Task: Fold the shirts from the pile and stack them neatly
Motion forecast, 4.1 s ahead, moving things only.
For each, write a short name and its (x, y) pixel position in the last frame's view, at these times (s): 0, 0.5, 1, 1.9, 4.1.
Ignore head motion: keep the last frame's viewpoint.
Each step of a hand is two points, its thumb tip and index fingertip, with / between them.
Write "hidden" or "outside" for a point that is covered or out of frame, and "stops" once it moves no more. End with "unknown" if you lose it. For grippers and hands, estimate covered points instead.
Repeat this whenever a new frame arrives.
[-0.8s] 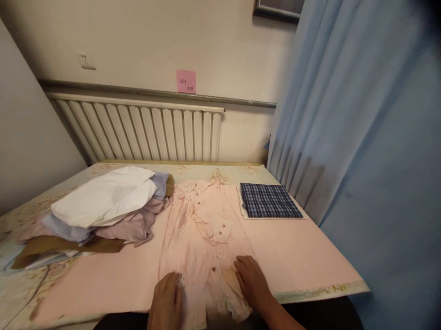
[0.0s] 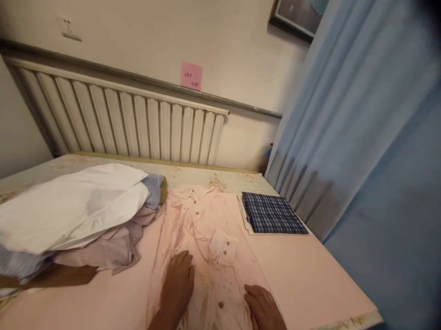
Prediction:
left hand: (190, 265)/(193, 256) (186, 262)/(192, 259) (185, 260)/(191, 257) (184, 258)/(189, 257) unknown
right hand: (256, 309)/(244, 298) (250, 294)/(242, 295) (215, 256)/(210, 255) (263, 200)/(264, 199) (254, 298)/(256, 303)

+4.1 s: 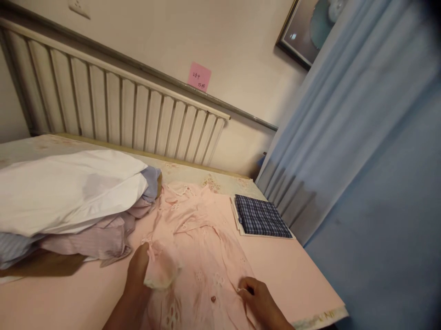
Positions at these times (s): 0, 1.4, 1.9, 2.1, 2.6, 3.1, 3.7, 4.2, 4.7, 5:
pink button-up shirt with lace trim: (196, 255) (198, 260) (197, 262) (198, 262) (204, 265) (207, 270) stops
right hand: (245, 292)/(247, 296) outside outside outside outside outside outside outside outside outside

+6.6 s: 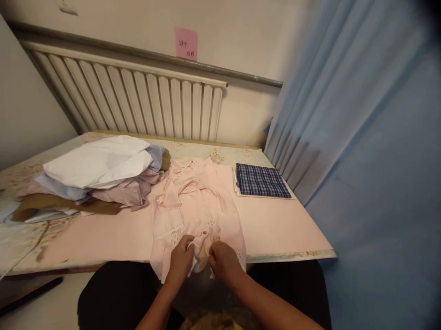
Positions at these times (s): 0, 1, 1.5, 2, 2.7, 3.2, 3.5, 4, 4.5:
left hand: (192, 245)/(196, 240) (193, 245)/(196, 241) (193, 245)/(195, 241) (193, 245)/(195, 241) (193, 245)/(195, 241) (193, 245)/(195, 242) (193, 245)/(195, 241) (194, 245)/(196, 242) (199, 251)/(202, 251)
right hand: (214, 257)/(212, 256) (221, 259)/(215, 258) (246, 243)/(245, 242) (247, 249)/(249, 255) (255, 253)/(255, 256) (209, 275)/(208, 272) (210, 281)/(204, 272) (205, 278)/(206, 276) (203, 282)/(204, 281)

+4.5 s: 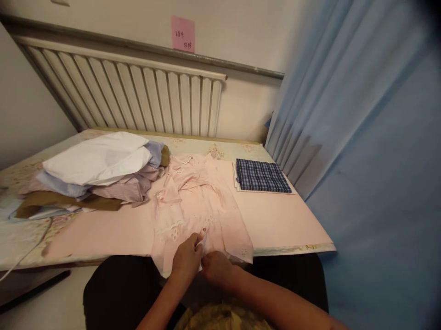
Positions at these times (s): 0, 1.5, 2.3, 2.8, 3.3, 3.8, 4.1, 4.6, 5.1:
left hand: (198, 246)/(202, 245) (210, 232)/(213, 221) stops
right hand: (203, 275)/(205, 274) (224, 246)/(225, 243) (225, 238)/(225, 241) (229, 233)/(227, 235) (235, 231)/(229, 219) stops

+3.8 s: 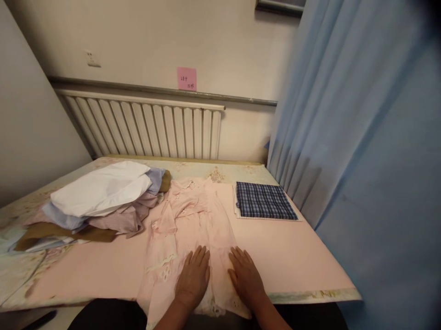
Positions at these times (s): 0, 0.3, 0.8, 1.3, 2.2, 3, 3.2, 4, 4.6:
left hand: (206, 266)/(211, 252) (206, 266)/(211, 253) (206, 266)/(210, 253) (205, 267)/(210, 253) (205, 267)/(210, 253) (205, 267)/(209, 253) (205, 267)/(209, 253) (215, 261)/(219, 248) (219, 268)/(224, 252)

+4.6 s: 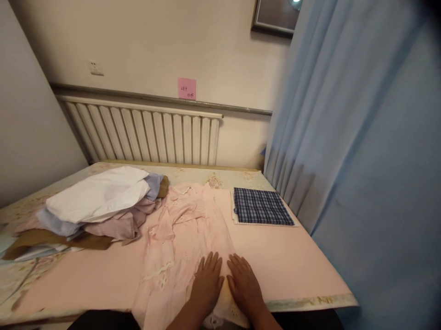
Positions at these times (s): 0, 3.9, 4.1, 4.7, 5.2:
pink button-up shirt with lace trim: (189, 249) (192, 239) (184, 238) (183, 240) (182, 240)
right hand: (233, 276)/(227, 263) (206, 201)/(207, 197) (206, 215)/(206, 207) (210, 239)/(208, 229) (211, 238)/(208, 229)

